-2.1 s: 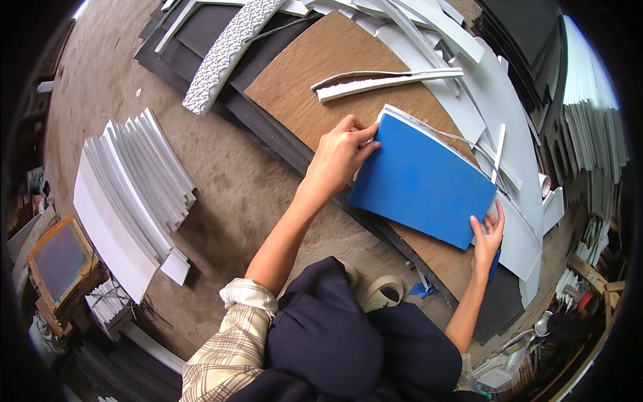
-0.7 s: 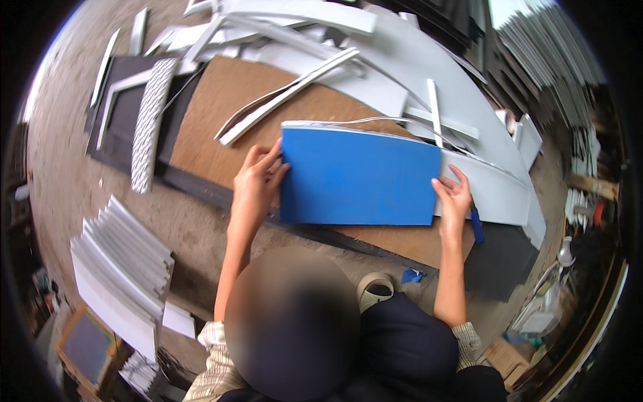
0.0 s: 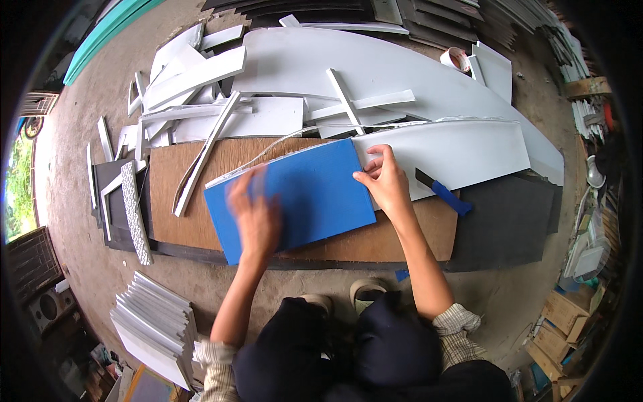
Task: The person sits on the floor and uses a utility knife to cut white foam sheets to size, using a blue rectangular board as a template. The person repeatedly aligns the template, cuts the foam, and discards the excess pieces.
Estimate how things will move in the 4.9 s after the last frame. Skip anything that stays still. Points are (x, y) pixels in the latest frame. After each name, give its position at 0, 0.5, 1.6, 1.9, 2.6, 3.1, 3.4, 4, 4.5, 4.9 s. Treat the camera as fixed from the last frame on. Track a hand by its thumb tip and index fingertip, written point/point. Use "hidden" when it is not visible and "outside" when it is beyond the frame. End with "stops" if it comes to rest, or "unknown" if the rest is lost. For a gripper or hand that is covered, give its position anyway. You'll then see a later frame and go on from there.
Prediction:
blue rectangular template board: (293, 199) (279, 204) (270, 215) stops
blue utility knife: (446, 194) (446, 194) (345, 170) (339, 164) (366, 223) (403, 249) (400, 217) (387, 211) (336, 160) (358, 194)
left hand: (271, 197)/(258, 168) (328, 149)/(320, 143) (320, 151)/(310, 153) (321, 151)/(310, 153) (320, 150)/(308, 153) (317, 147)/(305, 152) (318, 148)/(305, 153) (319, 149)/(307, 152) stops
right hand: (356, 175)/(372, 155) (344, 179)/(359, 156) (349, 175)/(357, 163) (341, 172)/(347, 163) (363, 229)/(370, 226) (390, 236)/(385, 226) (405, 199)/(388, 214) (380, 203)/(373, 190) (337, 161)/(347, 156) (342, 174)/(350, 174)

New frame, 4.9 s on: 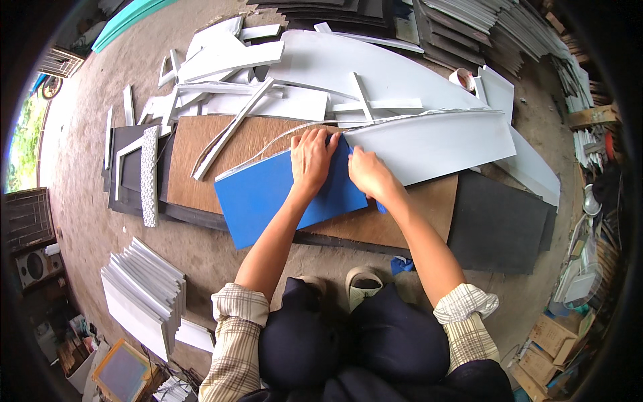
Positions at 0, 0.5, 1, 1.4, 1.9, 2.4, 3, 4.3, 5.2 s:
blue rectangular template board: (286, 189) (288, 187) (287, 188) (286, 189) (288, 188) (289, 186) (228, 157) (204, 150) (204, 150)
blue utility knife: (365, 178) (372, 217) (351, 145) (345, 144) (374, 219) (393, 199) (381, 172) (449, 195) (382, 187)
white foam sheet: (397, 154) (397, 154) (397, 154) (397, 154) (397, 154) (397, 154) (397, 154) (373, 214) (361, 184)
left hand: (336, 136)/(326, 137) (336, 133)/(326, 137) (332, 132)/(324, 137) (330, 133)/(323, 136) (334, 134)/(324, 140) (336, 153)/(329, 136) (286, 175)/(283, 145) (351, 181)/(350, 152) (352, 163)/(342, 156)
right hand: (352, 160)/(359, 162) (372, 222)/(379, 224) (352, 153)/(361, 149) (349, 153)/(354, 149) (361, 200)/(369, 200) (388, 199)/(389, 202) (377, 162)/(381, 163) (444, 202)/(445, 170) (385, 203)/(391, 205)

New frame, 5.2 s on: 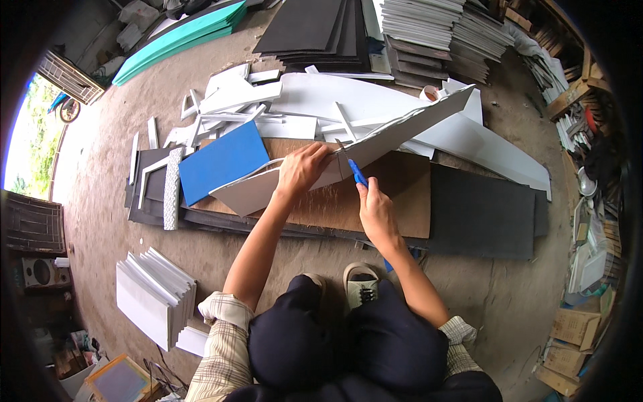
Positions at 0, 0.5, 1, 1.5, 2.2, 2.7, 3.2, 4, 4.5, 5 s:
blue utility knife: (358, 174) (355, 182) (346, 171) (345, 170) (347, 180) (346, 179) (346, 178) (350, 191) (359, 209) (390, 123)
white foam sheet: (337, 166) (337, 165) (334, 164) (334, 164) (335, 167) (335, 169) (337, 163) (337, 161) (267, 183) (308, 180)
left hand: (333, 159)/(326, 155) (329, 158)/(326, 154) (331, 161)/(327, 157) (332, 163)/(329, 160) (328, 158)/(325, 155) (329, 158)/(323, 155) (337, 159)/(327, 149) (331, 155)/(324, 148) (329, 152)/(319, 144) (321, 128)/(306, 112)
right hand: (361, 185)/(367, 189) (354, 191)/(361, 195) (347, 182)/(355, 188) (346, 181)/(355, 187) (346, 189)/(356, 194) (346, 189)/(355, 194) (347, 187)/(356, 191) (349, 198)/(357, 201) (362, 215)/(368, 217) (372, 157)/(383, 143)

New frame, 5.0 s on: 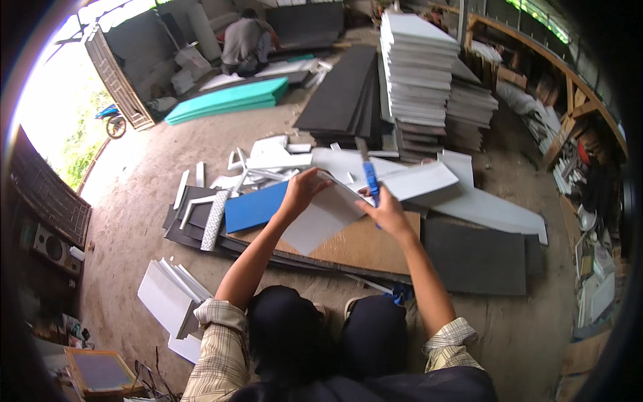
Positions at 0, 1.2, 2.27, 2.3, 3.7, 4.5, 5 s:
blue rectangular template board: (255, 208) (258, 211) (295, 256) (294, 256) (297, 249) (270, 222) (278, 241)
blue utility knife: (371, 179) (339, 225) (371, 227) stops
white foam sheet: (320, 216) (292, 242) (287, 225) (287, 225) (289, 222) (279, 195) (299, 229)
left hand: (330, 183)/(322, 173) (225, 227)/(218, 232) (252, 269)/(249, 260) (252, 268)/(249, 259) (258, 258)/(253, 253) (257, 239)/(260, 234) (267, 242)/(260, 239)
right hand: (360, 201)/(369, 194) (333, 241)/(342, 235) (338, 246)/(346, 234) (338, 246)/(345, 234) (336, 243)/(344, 228) (315, 233)/(319, 231) (320, 234)/(323, 230)

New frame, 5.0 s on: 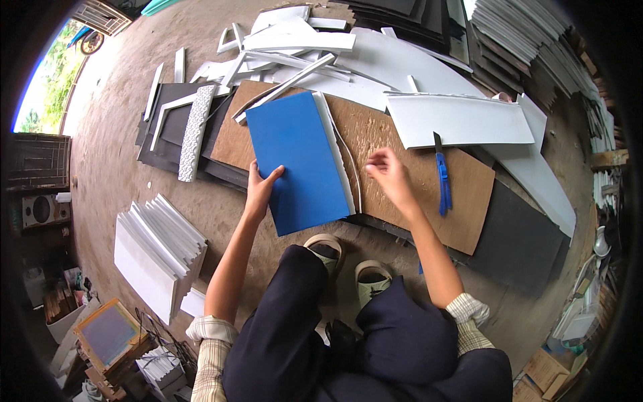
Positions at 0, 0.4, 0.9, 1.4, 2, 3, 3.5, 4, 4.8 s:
blue utility knife: (443, 177) (443, 177) (443, 177) (443, 177) (443, 177) (445, 162) (430, 163) (403, 131) (359, 139)
left hand: (283, 167)/(270, 156) (272, 171)/(255, 150) (271, 170)/(256, 147) (271, 169)/(255, 146) (335, 218)/(322, 159) (344, 193)/(316, 150) (306, 201)/(277, 168) (300, 189)/(280, 149) (329, 182)/(312, 121)
right hand: (368, 166)/(373, 158) (344, 162)/(348, 153) (346, 162)/(348, 153) (345, 161)/(349, 151) (346, 160)/(351, 149) (429, 176)/(442, 158) (420, 163)/(414, 170) (400, 128)/(411, 155) (355, 142)/(359, 136)

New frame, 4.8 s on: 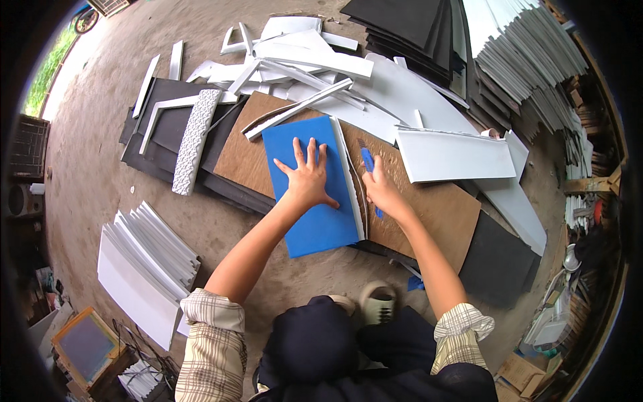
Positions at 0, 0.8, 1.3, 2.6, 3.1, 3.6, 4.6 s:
blue utility knife: (370, 171) (336, 126) (359, 174) (366, 227) (353, 155) (345, 156) (374, 240)
right hand: (364, 173)/(365, 165) (333, 134)/(341, 133) (337, 153)/(343, 160) (350, 197)/(353, 199) (344, 144)/(353, 147) (327, 135)/(333, 138) (358, 218)/(362, 228)

